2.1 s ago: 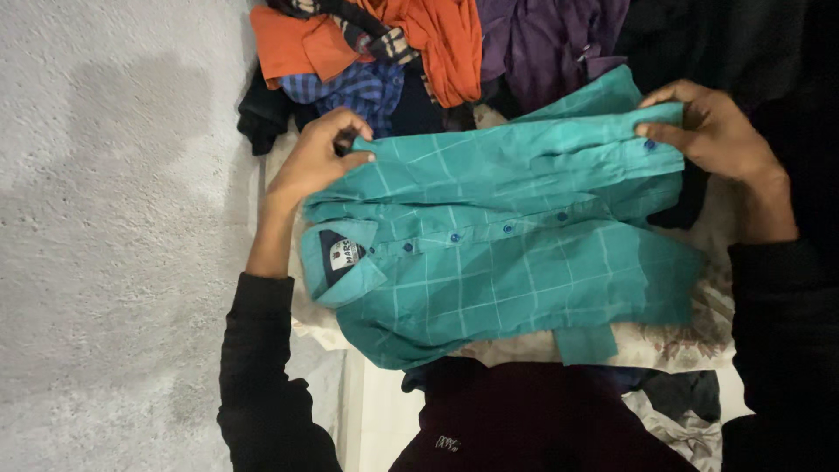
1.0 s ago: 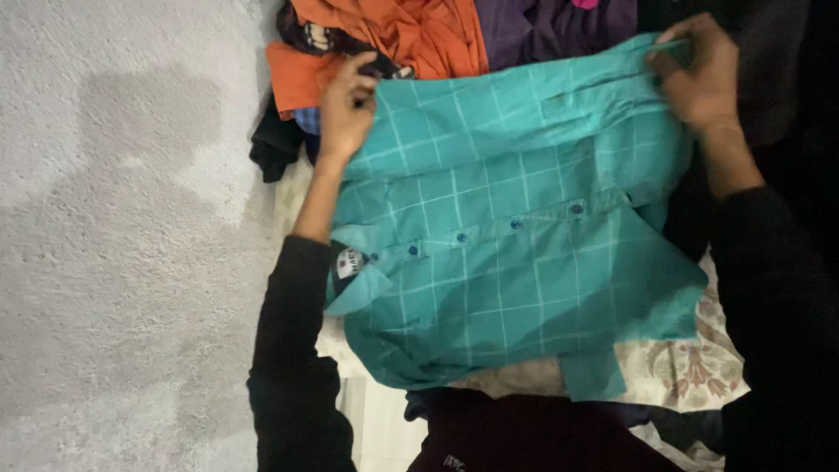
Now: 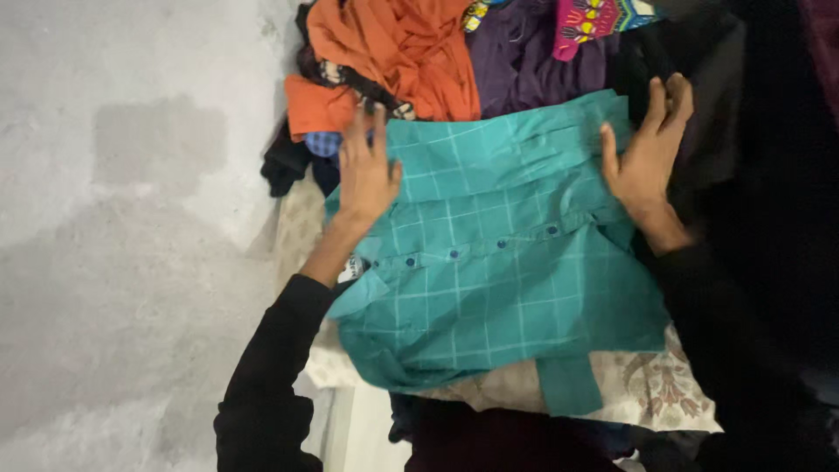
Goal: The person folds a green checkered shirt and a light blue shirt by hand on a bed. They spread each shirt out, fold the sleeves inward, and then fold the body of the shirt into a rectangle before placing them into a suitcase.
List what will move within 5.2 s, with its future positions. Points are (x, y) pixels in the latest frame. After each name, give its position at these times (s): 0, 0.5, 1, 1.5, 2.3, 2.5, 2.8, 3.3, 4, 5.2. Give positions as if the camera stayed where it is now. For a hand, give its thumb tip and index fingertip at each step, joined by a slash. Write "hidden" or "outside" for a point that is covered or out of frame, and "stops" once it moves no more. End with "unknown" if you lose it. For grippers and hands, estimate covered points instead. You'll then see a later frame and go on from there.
green checkered shirt: (496, 246) (505, 248) (501, 223) (507, 235) (522, 245) (526, 253) (523, 252) (523, 248) (528, 255) (520, 249)
left hand: (404, 162)/(383, 107) (424, 198)/(416, 150) (422, 175)/(413, 128) (440, 197)/(426, 146) (459, 388)/(500, 363) (450, 395)/(459, 380) (452, 354)/(450, 329) (412, 371)/(422, 334) (437, 379)/(444, 322) (609, 277)/(632, 258)
right hand: (601, 129)/(646, 82) (574, 169)/(597, 115) (568, 143)/(588, 86) (605, 282)/(621, 229) (695, 458)/(679, 432) (776, 430)/(738, 395) (762, 324)/(694, 280) (699, 307)/(697, 314) (676, 327)/(693, 305) (673, 321)/(666, 306)

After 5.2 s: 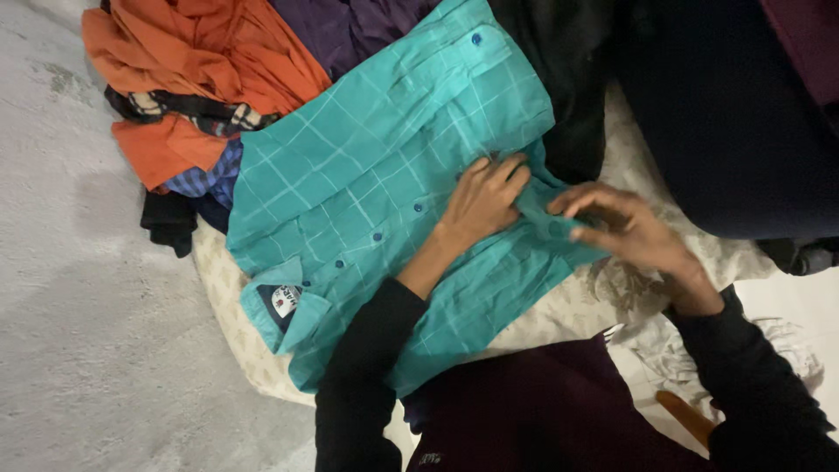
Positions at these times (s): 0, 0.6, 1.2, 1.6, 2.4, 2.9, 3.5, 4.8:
green checkered shirt: (412, 215) (410, 213) (405, 213) (400, 213) (394, 208) (401, 207) (393, 205) (405, 214)
left hand: (512, 201)/(523, 174) (514, 196)/(535, 170) (509, 194)/(541, 161) (505, 199)/(536, 154) (518, 146)/(524, 119) (531, 122)/(534, 105) (420, 299)/(418, 262) (295, 315)/(251, 292)
right hand: (575, 224)/(564, 212) (550, 157)/(546, 154) (560, 146)/(568, 122) (570, 201)/(576, 159) (576, 231)/(582, 195) (590, 224)/(601, 194) (563, 229)/(575, 194) (558, 183)/(577, 148)

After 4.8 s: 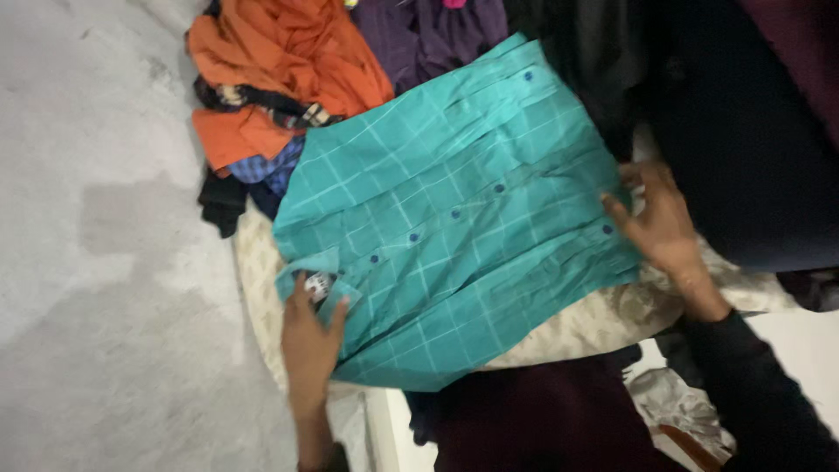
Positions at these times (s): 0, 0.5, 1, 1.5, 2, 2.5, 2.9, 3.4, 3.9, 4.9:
green checkered shirt: (454, 215) (453, 226) stops
left hand: (338, 300)/(300, 274) (311, 316)/(276, 298) (256, 304)/(257, 293) (269, 298)/(264, 287) stops
right hand: (603, 199)/(624, 168) (614, 175)/(630, 152) (620, 152)/(627, 152) (607, 154)/(618, 151) (596, 154)/(611, 152) (603, 145)/(614, 141) (600, 157)/(610, 142) (590, 151)/(602, 146) (603, 156)/(609, 147) (608, 157)/(611, 148)

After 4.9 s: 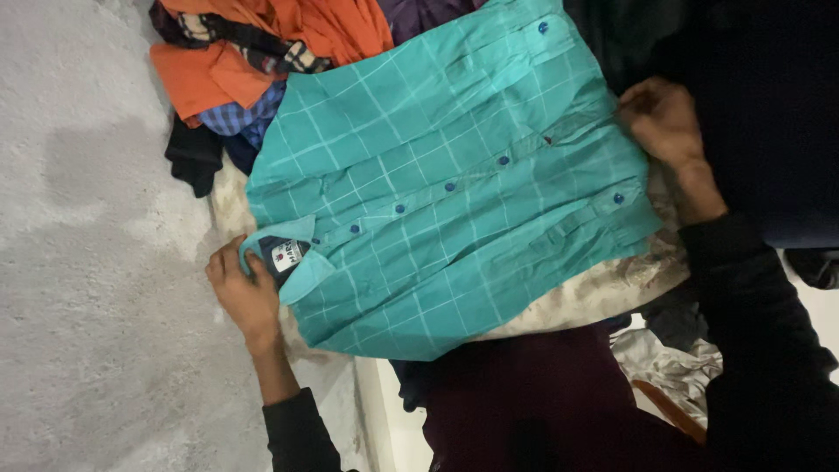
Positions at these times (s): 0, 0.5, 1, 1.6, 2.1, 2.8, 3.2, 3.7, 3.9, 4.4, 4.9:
green checkered shirt: (447, 187) (446, 188) (448, 188) (450, 190) (454, 192) (454, 191) (461, 190) (457, 196) (456, 199) (459, 208) (468, 201)
left hand: (249, 254)/(242, 237) (250, 253)/(242, 236) (251, 253)/(242, 237) (252, 257)/(244, 241) (252, 262)/(243, 247) (384, 362)/(407, 331) (401, 360)/(415, 332) (407, 374)/(421, 345) (404, 369)/(423, 345) (394, 368)/(415, 338) (412, 359)/(429, 338)
right hand: (619, 116)/(623, 105) (605, 124)/(617, 100) (620, 114)/(626, 113) (613, 104)/(622, 97) (619, 120)/(634, 99) (622, 264)/(606, 235) (632, 262)/(618, 242) (608, 274)/(592, 255) (625, 269)/(602, 250) (653, 236)/(640, 234) (637, 268)/(632, 252)

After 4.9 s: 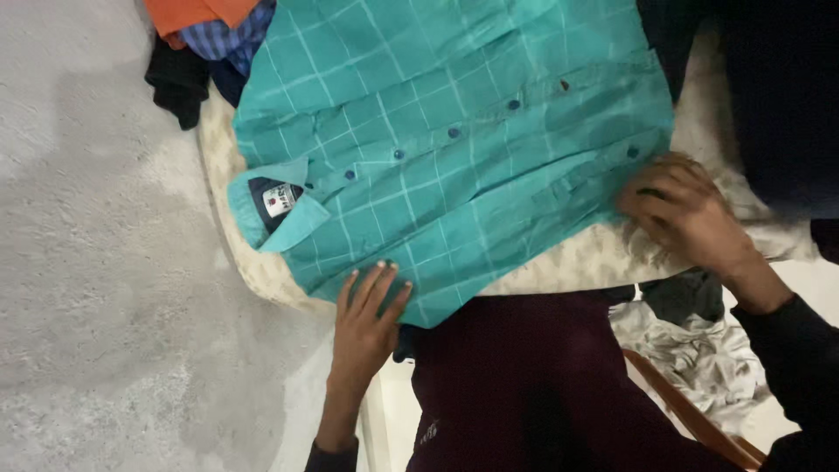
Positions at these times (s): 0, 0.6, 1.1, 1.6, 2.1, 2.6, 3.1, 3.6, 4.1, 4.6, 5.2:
green checkered shirt: (455, 139) (451, 137) (449, 139) (442, 151) (452, 152) (457, 149) (451, 143) (448, 140) (439, 141) (435, 125) (417, 118)
left hand: (389, 301)/(407, 280) (386, 304)/(396, 284) (407, 323)/(411, 294) (383, 296)/(372, 271) (360, 251)/(353, 241) (416, 295)/(391, 260) (417, 311)/(428, 294) (403, 310)/(414, 292) (392, 315)/(400, 294) (359, 275)/(365, 260) (309, 253)/(290, 229)
right hand: (625, 218)/(622, 201) (637, 192)/(626, 184) (641, 222)/(634, 206) (613, 210)/(614, 176) (632, 153)/(643, 138) (646, 163)/(671, 135) (615, 254)/(610, 241) (621, 224)/(615, 197) (632, 179)/(608, 162) (641, 140)/(642, 138) (604, 104)/(624, 94)

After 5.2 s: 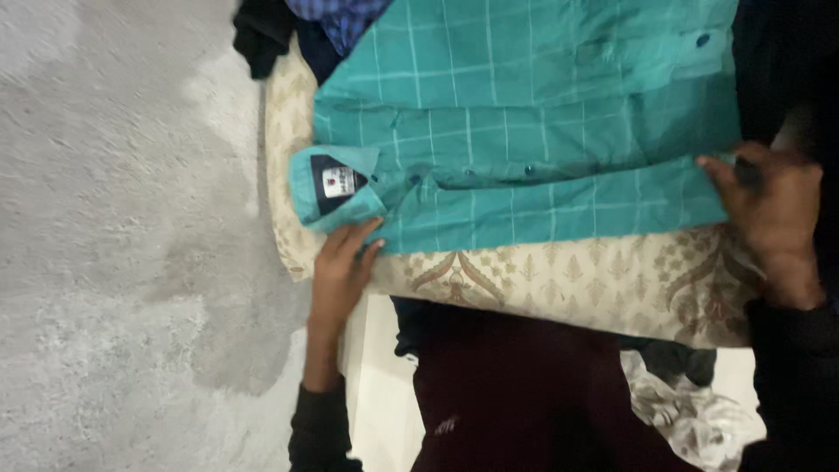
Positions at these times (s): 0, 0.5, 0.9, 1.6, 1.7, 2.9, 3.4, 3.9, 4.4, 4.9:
green checkered shirt: (524, 136) (531, 136) (521, 140) (532, 133) (529, 142) (513, 171) (519, 183) (525, 180) (520, 181) (517, 170)
left hand: (383, 242)/(373, 214) (433, 225)/(413, 178) (481, 250)/(472, 188) (432, 38)/outside (437, 46)/outside (409, 189)/(425, 177) (485, 194)/(486, 143) (481, 188)/(470, 122) (409, 171)/(387, 111) (450, 212)/(429, 146)
right hand: (709, 169)/(731, 165) (688, 188)/(729, 146) (662, 221)/(684, 162) (659, 29)/outside (655, 38)/outside (681, 161)/(673, 145) (594, 187)/(603, 129) (641, 141)/(666, 76) (643, 141)/(665, 80) (660, 124)/(687, 77)

